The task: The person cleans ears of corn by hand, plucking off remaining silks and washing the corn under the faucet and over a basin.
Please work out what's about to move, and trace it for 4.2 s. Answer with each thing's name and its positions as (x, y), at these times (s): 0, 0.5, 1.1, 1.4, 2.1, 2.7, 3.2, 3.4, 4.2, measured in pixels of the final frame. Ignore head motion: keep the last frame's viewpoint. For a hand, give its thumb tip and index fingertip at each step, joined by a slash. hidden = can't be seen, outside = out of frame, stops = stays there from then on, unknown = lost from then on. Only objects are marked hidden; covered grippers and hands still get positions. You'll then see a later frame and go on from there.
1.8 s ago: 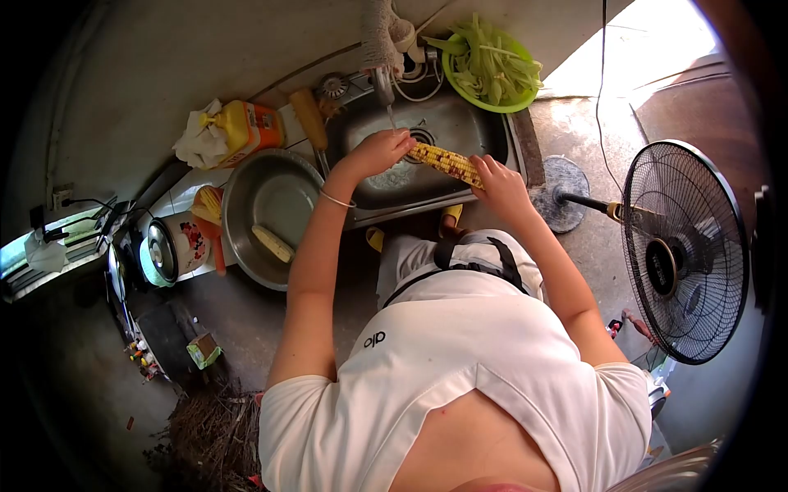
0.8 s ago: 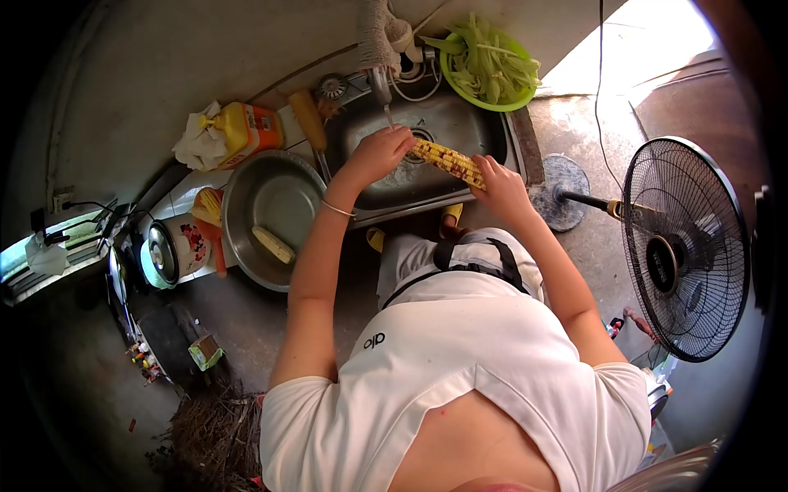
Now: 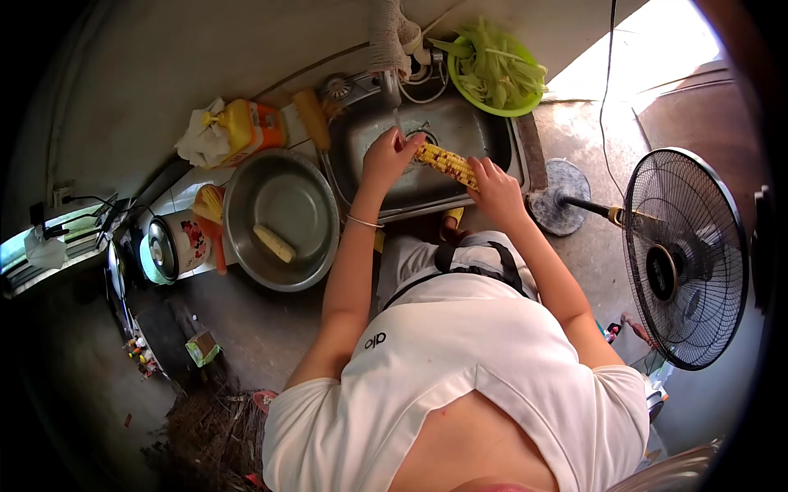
yellow and purple speckled ear of corn: (447, 164) (447, 162) (447, 162) (445, 161) (429, 166) (431, 162) (440, 163) (443, 161) (437, 159)
left hand: (415, 137)/(401, 149) (406, 130)/(405, 147) (408, 137)/(407, 150) (420, 139)/(410, 152) (397, 118)/(411, 123) (414, 135)/(414, 121) (413, 121)/(416, 121) (411, 124)/(415, 120) (407, 115)/(417, 119)
right hand: (471, 189)/(472, 161) (477, 189)/(476, 160) (479, 189)/(477, 160) (478, 187)/(475, 160) (447, 174)/(427, 187) (436, 183)/(435, 183) (461, 173)/(440, 185) (463, 172)/(442, 185) (457, 170)/(436, 180)

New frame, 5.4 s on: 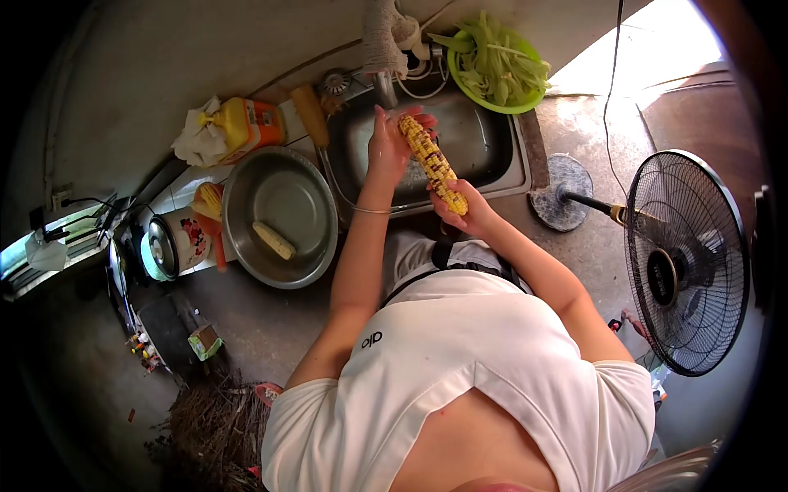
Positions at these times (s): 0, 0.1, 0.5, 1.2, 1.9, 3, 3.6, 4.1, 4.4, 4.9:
yellow and purple speckled ear of corn: (432, 161) (438, 161) (435, 169) (437, 164) (437, 143) (422, 137) (419, 135) (423, 136) stops
left hand: (385, 109)/(415, 110) (395, 111)/(417, 109) (411, 116)/(417, 118) (399, 112)/(404, 115) (418, 117)/(427, 125) (412, 115)/(410, 137) (408, 117)/(406, 133) (402, 121)/(405, 137) (413, 118)/(409, 134) (416, 116)/(413, 133)
right hand: (451, 181)/(431, 189) (454, 178)/(434, 186) (444, 189)/(436, 192) (453, 183)/(437, 188) (447, 155)/(431, 165) (431, 149)/(419, 160) (426, 151)/(416, 160) (429, 156)/(418, 163) (426, 159)/(419, 166) (429, 152)/(418, 163)

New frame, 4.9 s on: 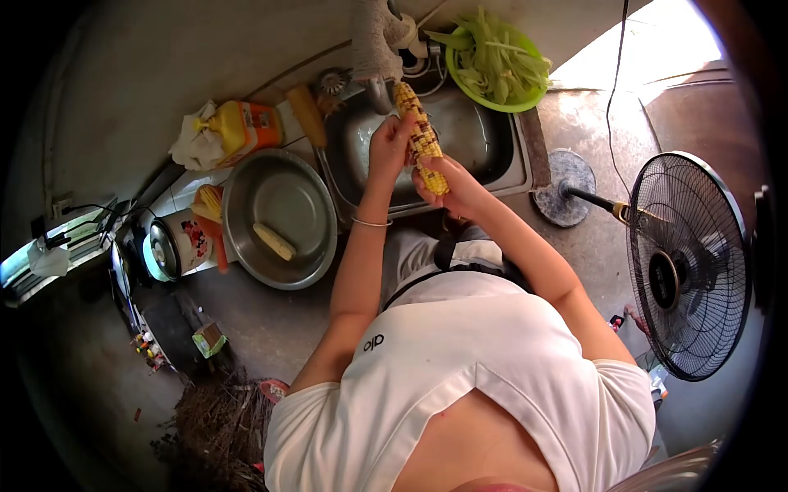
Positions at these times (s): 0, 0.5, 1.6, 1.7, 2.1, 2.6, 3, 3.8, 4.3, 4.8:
left hand: (412, 120)/(409, 137) (405, 121)/(402, 136) (406, 133)/(409, 140) (409, 136)/(413, 140) (412, 139)/(408, 140) (409, 139)/(405, 136) (382, 126)/(389, 131) (408, 135)/(400, 134) (411, 138)/(404, 136) (392, 125)/(394, 126)
right hand: (425, 157)/(414, 168) (427, 155)/(413, 167) (438, 151)/(426, 160) (439, 151)/(428, 159) (431, 162)/(430, 159) (425, 162)/(425, 158) (431, 157)/(429, 157) (424, 170)/(439, 156) (427, 174)/(442, 159) (429, 171)/(436, 164)

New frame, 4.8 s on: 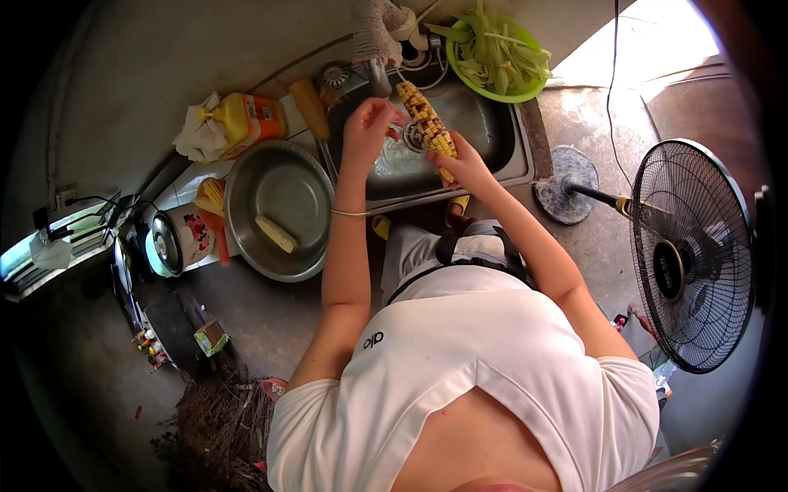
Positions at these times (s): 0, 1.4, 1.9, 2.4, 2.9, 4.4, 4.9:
yellow and purple speckled ear of corn: (428, 127) (422, 128) (417, 139) (415, 157) (421, 136) (276, 202) (217, 245)
left hand: (393, 111)/(396, 112) (405, 113)/(402, 124) (400, 115)/(412, 104) (388, 119)/(406, 117) (404, 102)/(421, 113) (240, 205)/(247, 184) (210, 255)/(212, 234)
right hand: (431, 156)/(438, 151) (431, 161)/(449, 143) (426, 146)/(420, 162) (377, 122)/(375, 129) (439, 77)/(433, 75) (293, 192)/(281, 218) (228, 239)/(235, 257)

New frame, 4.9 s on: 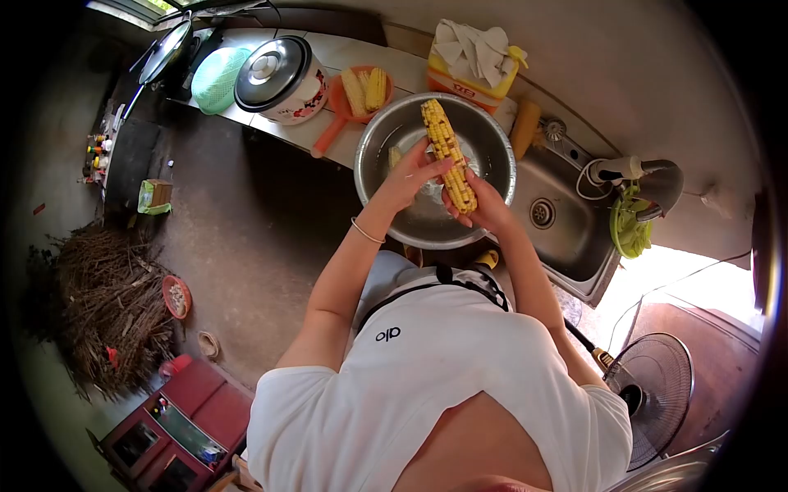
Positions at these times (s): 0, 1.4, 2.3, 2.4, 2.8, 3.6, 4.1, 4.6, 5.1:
yellow and purple speckled ear of corn: (448, 155) (449, 124) (473, 147) (473, 146) (433, 148) (344, 92) stops
pale white ear of corn: (395, 160) (395, 160) (395, 160) (395, 160) (395, 160) (395, 160) (398, 176) (407, 178) (441, 174)
left hand: (450, 160)/(452, 141) (406, 127)/(417, 134) (436, 202)/(440, 199) (439, 188)/(447, 179) (436, 160)/(452, 146) (354, 93)/(343, 85) (345, 111)/(335, 97) (418, 169)/(405, 147) (452, 132)/(452, 125)
right hand: (469, 166)/(441, 181) (485, 153)/(456, 176) (483, 199)/(502, 187) (483, 201)/(509, 182) (451, 203)/(468, 174) (424, 207)/(429, 206) (388, 190)/(413, 178) (402, 195)/(408, 177) (444, 195)/(444, 170)

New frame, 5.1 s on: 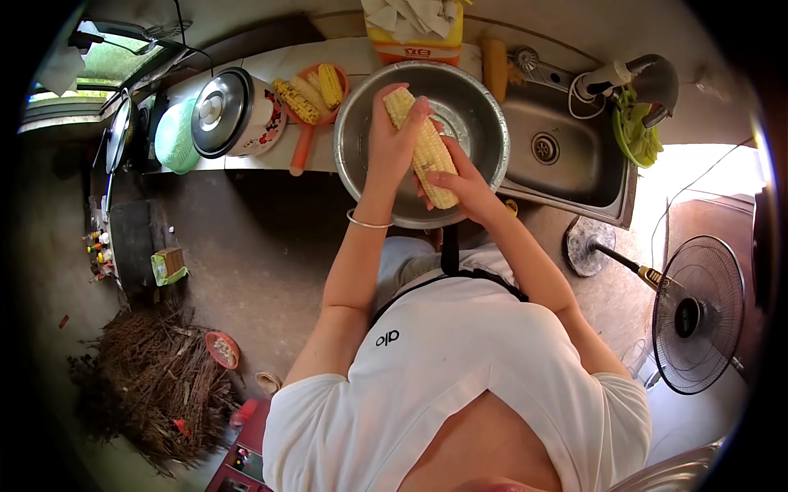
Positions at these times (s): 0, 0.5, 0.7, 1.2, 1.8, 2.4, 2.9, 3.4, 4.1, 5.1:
pale white ear of corn: (422, 148) (478, 153) (522, 152) (579, 144) (505, 135) (479, 126) (467, 133) (486, 140) (490, 156) (477, 129)
left hand: (414, 98)/(413, 91) (446, 109)/(442, 84) (464, 103)/(465, 82) (506, 102)/(494, 82) (436, 87)/(447, 69) (416, 85)/(437, 71) (420, 107)/(423, 120) (422, 143)/(416, 122) (449, 126)/(440, 82) (455, 122)/(447, 77)
right hand: (432, 170)/(424, 141) (477, 180)/(464, 144) (517, 174)/(488, 144) (572, 155)/(527, 152) (523, 142)/(471, 145) (507, 139)/(460, 143) (500, 139)/(454, 141) (505, 152)/(467, 145) (512, 162)/(465, 164) (490, 165)/(456, 136)

